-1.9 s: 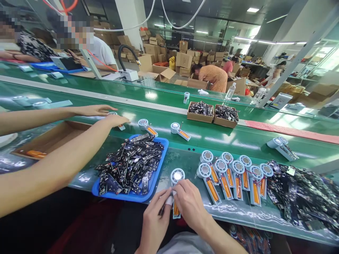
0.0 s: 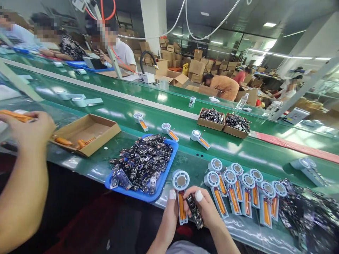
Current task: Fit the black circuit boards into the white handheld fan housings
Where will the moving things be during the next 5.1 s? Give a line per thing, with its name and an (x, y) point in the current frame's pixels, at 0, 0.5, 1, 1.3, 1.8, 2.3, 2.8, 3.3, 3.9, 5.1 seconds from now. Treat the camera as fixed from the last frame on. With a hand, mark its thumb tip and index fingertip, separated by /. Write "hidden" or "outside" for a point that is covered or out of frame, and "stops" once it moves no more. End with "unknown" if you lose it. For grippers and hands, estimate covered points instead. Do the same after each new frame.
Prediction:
white handheld fan housing: (181, 192) (176, 186) (183, 186) (185, 185) (187, 181) (189, 175) (192, 174) (188, 171) (184, 173) (184, 173)
black circuit board: (194, 210) (194, 192) (187, 209) (190, 192) (191, 198) (189, 191) (189, 186) (187, 181) (173, 184) (173, 184)
white handheld fan housing: (169, 131) (169, 131) (169, 131) (169, 131) (169, 131) (169, 131) (169, 131) (169, 131) (193, 139) (195, 182)
left hand: (175, 190)/(187, 193) (178, 186)/(177, 182) (181, 190)/(181, 189) (179, 191)/(182, 183) (183, 190)/(180, 184) (186, 185)/(179, 177) (185, 184)/(184, 179) (170, 176)/(174, 177) (151, 152)/(153, 153) (161, 177)/(161, 175)
right hand: (196, 191)/(183, 199) (190, 192)/(190, 180) (179, 213)/(187, 224) (188, 191)/(193, 213) (187, 204)/(187, 194) (191, 200)/(188, 180) (190, 203)/(188, 179) (182, 195)/(187, 174) (193, 151)/(195, 148) (199, 209)/(191, 198)

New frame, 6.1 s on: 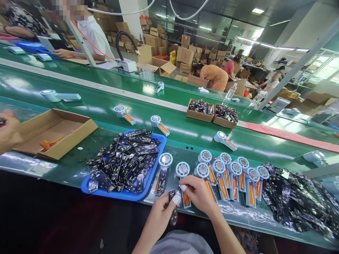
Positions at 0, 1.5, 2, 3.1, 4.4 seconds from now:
black circuit board: (173, 207) (172, 191) (172, 191) (170, 188) (172, 187)
left hand: (181, 195)/(177, 209) (170, 193)/(178, 191) (169, 193)/(178, 193) (167, 193)/(173, 188) (167, 195)/(175, 185)

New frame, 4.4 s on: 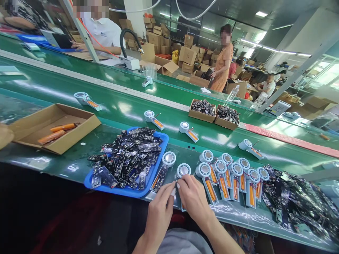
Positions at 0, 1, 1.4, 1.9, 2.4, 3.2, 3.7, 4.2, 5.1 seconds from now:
white handheld fan housing: (184, 174) (184, 174) (184, 174) (184, 174) (184, 174) (184, 174) (182, 184) (184, 180) (183, 173)
black circuit board: (174, 185) (173, 190) (172, 190) (169, 193) (173, 188) (183, 204) (197, 204) (198, 200) (190, 182)
left hand: (169, 192)/(177, 183) (171, 195)/(177, 180) (164, 199)/(178, 188) (172, 191)/(176, 185) (172, 191)/(181, 185) (171, 187)/(177, 192) (179, 181)/(185, 186) (177, 182)/(177, 176) (179, 180)/(176, 173)
right hand: (181, 184)/(177, 187) (189, 187)/(184, 189) (180, 184)/(181, 180) (183, 186)/(177, 188) (181, 185)/(177, 183) (183, 193)/(181, 188) (189, 197)/(188, 188) (188, 192)/(188, 185) (195, 186)/(190, 185)

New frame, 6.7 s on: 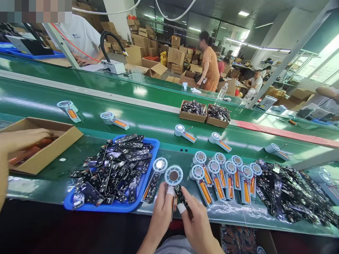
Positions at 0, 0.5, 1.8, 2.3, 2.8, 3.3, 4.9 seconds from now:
white handheld fan housing: (156, 175) (156, 175) (158, 172) (159, 169) (160, 167) (160, 166) (179, 125)
black circuit board: (152, 187) (152, 187) (160, 184) (159, 179) (160, 177) (162, 174) (182, 129)
white handheld fan housing: (173, 182) (172, 176) (174, 166) (173, 162) (174, 160) (174, 160) (186, 123)
black circuit board: (182, 200) (178, 196) (174, 174) (174, 168) (175, 167) (175, 167) (188, 128)
white handheld fan housing: (184, 133) (184, 133) (184, 133) (184, 133) (184, 133) (184, 133) (206, 132)
left hand: (170, 188)/(173, 184) (172, 185)/(170, 177) (158, 180)/(163, 176) (165, 175)/(164, 181) (164, 174)/(164, 180) (161, 176)/(167, 174) (167, 178)/(168, 176)
right hand: (184, 206)/(179, 188) (178, 204)/(174, 181) (181, 180)/(177, 168) (174, 180)/(177, 166) (175, 180)/(173, 172) (174, 178)/(173, 174) (200, 135)/(202, 130)

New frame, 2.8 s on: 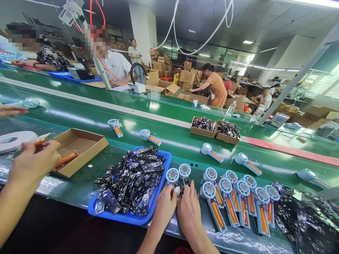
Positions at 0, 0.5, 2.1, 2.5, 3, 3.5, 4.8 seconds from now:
white handheld fan housing: (173, 181) (170, 179) (208, 146) stops
black circuit board: (173, 191) (172, 188) (211, 150) stops
white handheld fan housing: (185, 175) (182, 174) (214, 145) stops
black circuit board: (186, 182) (183, 181) (216, 149) stops
white handheld fan housing: (211, 152) (211, 152) (216, 149) (214, 144) (170, 135) (187, 174) (197, 190)
white handheld fan housing: (149, 137) (149, 137) (149, 137) (149, 137) (160, 137) (171, 189) (186, 195)
left hand: (174, 189)/(175, 196) (172, 190)/(177, 189) (177, 194)/(177, 192) (178, 192)/(179, 191) (176, 189)/(180, 189) (171, 207)/(176, 204) (143, 186)/(135, 183)
right hand: (185, 196)/(183, 187) (184, 194)/(182, 189) (210, 150)/(212, 146) (209, 153)/(210, 150) (167, 143)/(169, 139) (181, 190)/(182, 190) (197, 216)/(190, 201)

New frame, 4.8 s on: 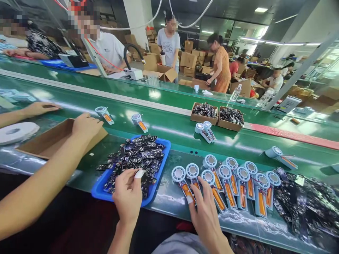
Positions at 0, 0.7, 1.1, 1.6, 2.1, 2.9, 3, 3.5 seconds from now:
black circuit board: (136, 176) (169, 200) (161, 194) (176, 188) (177, 191) (162, 202) (161, 204) (159, 202)
left hand: (140, 172)/(133, 170) (161, 207)/(166, 194) (161, 197)/(166, 192) (177, 188)/(183, 185) (175, 191)/(180, 191) (168, 198)/(167, 198) (168, 198)/(168, 197) (169, 197)/(169, 195)
right hand: (195, 199)/(188, 186) (186, 189)/(179, 188) (187, 193)/(181, 187) (190, 189)/(183, 190) (191, 186)/(186, 187) (177, 196)/(168, 196) (177, 195)/(169, 197) (175, 196)/(169, 199)

